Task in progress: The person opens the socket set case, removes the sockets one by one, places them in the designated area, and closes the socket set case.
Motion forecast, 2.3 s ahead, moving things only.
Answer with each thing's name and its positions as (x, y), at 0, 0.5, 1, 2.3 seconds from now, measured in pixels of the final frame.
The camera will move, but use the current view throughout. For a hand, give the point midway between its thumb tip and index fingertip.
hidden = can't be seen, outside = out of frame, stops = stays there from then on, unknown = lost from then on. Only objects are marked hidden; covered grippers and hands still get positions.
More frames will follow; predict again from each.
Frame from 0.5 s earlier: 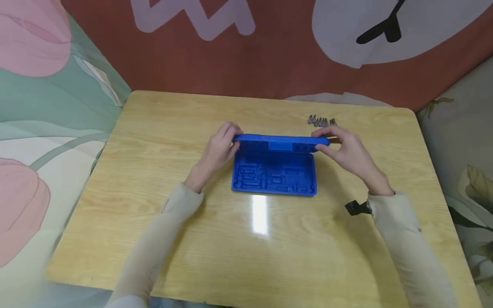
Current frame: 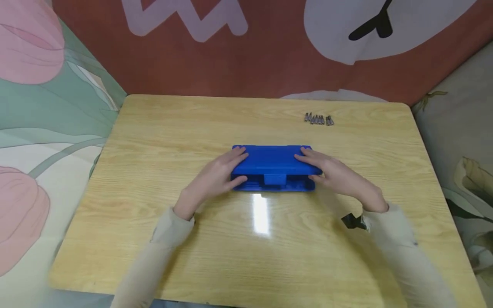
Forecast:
left hand: (250, 166) (253, 170) (262, 166) unknown
right hand: (305, 167) (293, 171) (281, 171) unknown

